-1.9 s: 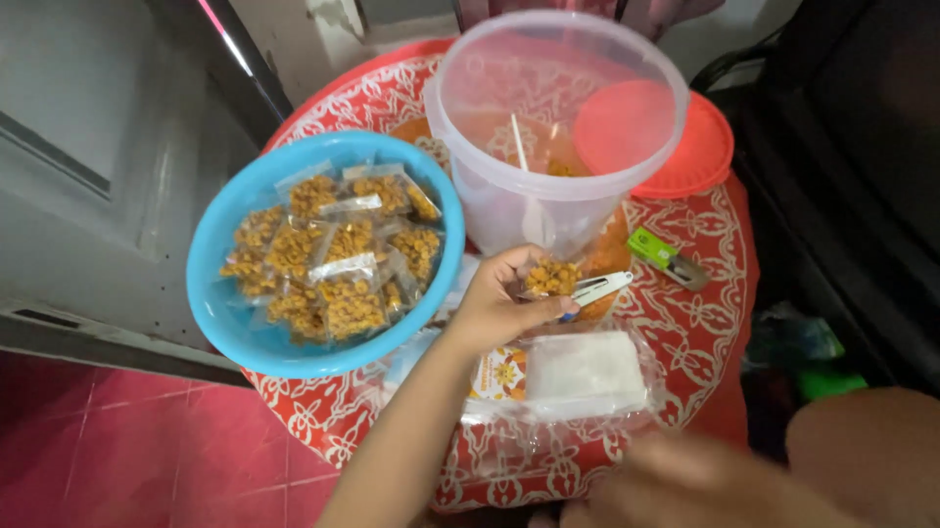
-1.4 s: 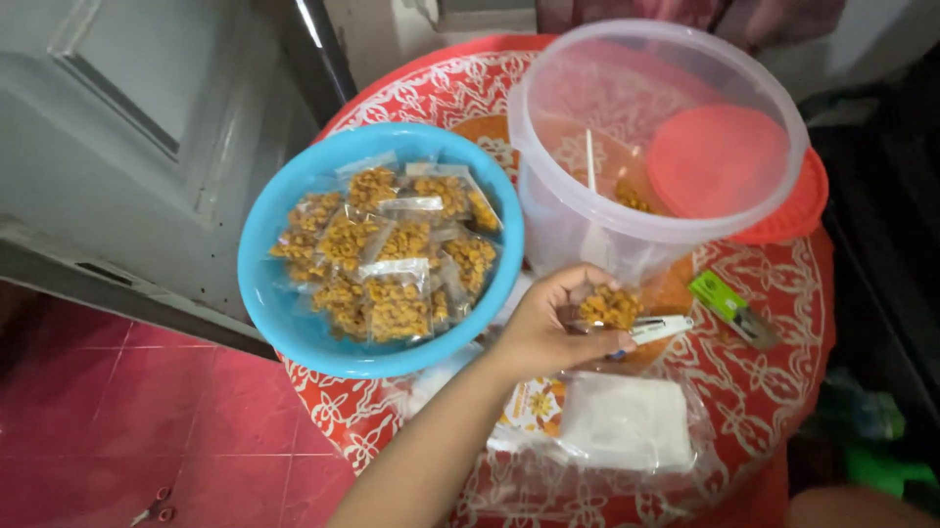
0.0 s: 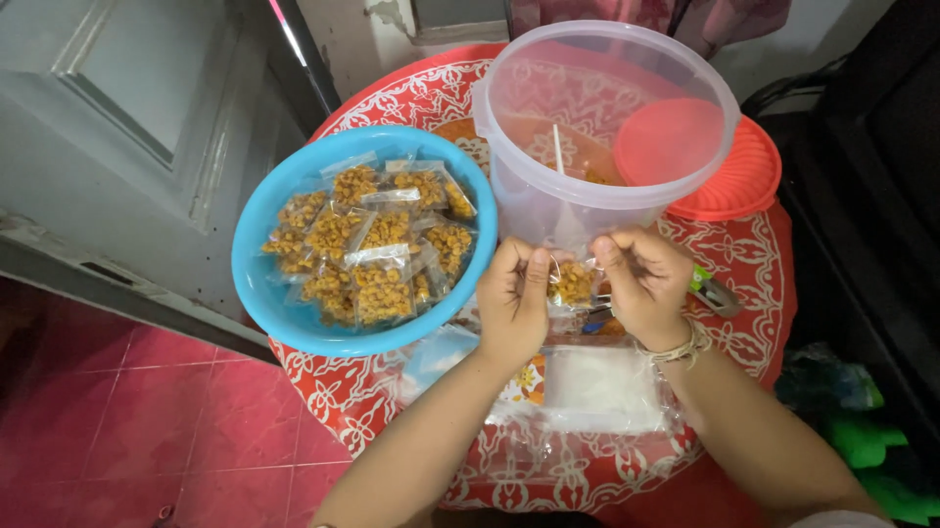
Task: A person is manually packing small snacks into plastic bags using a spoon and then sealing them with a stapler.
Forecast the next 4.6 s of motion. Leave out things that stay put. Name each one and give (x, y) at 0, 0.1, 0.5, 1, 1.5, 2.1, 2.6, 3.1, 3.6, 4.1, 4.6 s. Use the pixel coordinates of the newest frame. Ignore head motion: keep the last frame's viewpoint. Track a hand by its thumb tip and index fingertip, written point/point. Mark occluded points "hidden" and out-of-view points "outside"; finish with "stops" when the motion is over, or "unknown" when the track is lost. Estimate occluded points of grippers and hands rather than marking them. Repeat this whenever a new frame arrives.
small clear bag of yellow snacks: (573, 279) (573, 282) (578, 294) (580, 292) (578, 293) (575, 292) (573, 292) (569, 297) (572, 290) (571, 292) (573, 299)
left hand: (538, 243)/(551, 270) (536, 250)/(543, 269) (569, 261)/(557, 276) (583, 264)/(574, 273) (571, 253)/(573, 253) (565, 254)/(564, 267) (562, 253)/(565, 265) (551, 252)/(554, 256) (565, 257)/(557, 256) (571, 258)/(565, 256) (581, 267)/(571, 261)
right hand: (598, 236)/(595, 269) (598, 232)/(597, 263) (587, 249)/(587, 234) (586, 240)/(590, 258) (576, 249)/(580, 239) (572, 259)/(571, 254) (575, 248)/(573, 251) (567, 258)/(574, 261) (578, 260)/(588, 251) (571, 272)/(581, 259) (581, 254)/(577, 259)

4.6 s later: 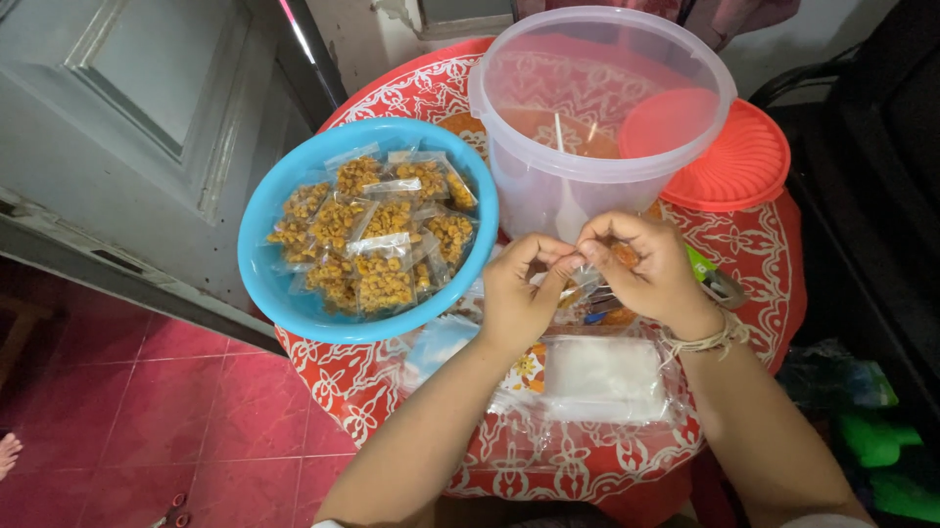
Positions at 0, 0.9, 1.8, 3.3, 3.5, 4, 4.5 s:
left hand: (582, 255)/(572, 249) (561, 249)/(555, 247) (565, 247)/(544, 241) (555, 237)/(564, 227) (559, 237)/(566, 221) (568, 244)/(565, 239) (561, 245)/(559, 234)
right hand: (582, 243)/(578, 248) (579, 254)/(583, 257) (580, 257)/(585, 242) (590, 234)/(589, 224) (593, 228)/(592, 213) (594, 234)/(588, 227) (591, 245)/(592, 225)

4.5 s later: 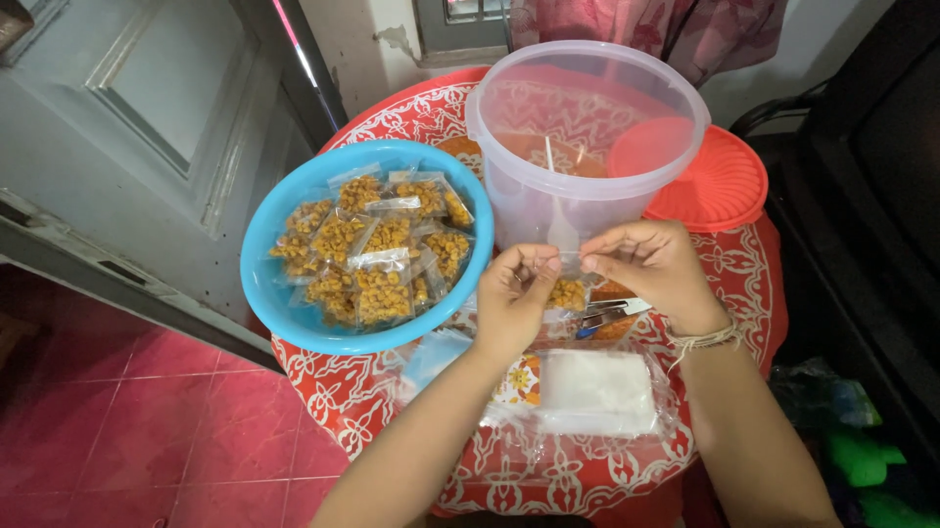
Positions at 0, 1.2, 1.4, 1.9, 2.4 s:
small clear bag of yellow snacks: (567, 287) (569, 295) (574, 293) (575, 295) (589, 284)
left hand: (555, 264)/(553, 254) (555, 261)/(555, 251) (559, 270)/(567, 256) (566, 287)/(594, 285) (584, 282)/(590, 282)
right hand: (583, 264)/(584, 245) (579, 270)/(578, 249) (581, 275)/(585, 259) (592, 280)/(595, 269) (588, 268)/(589, 260)

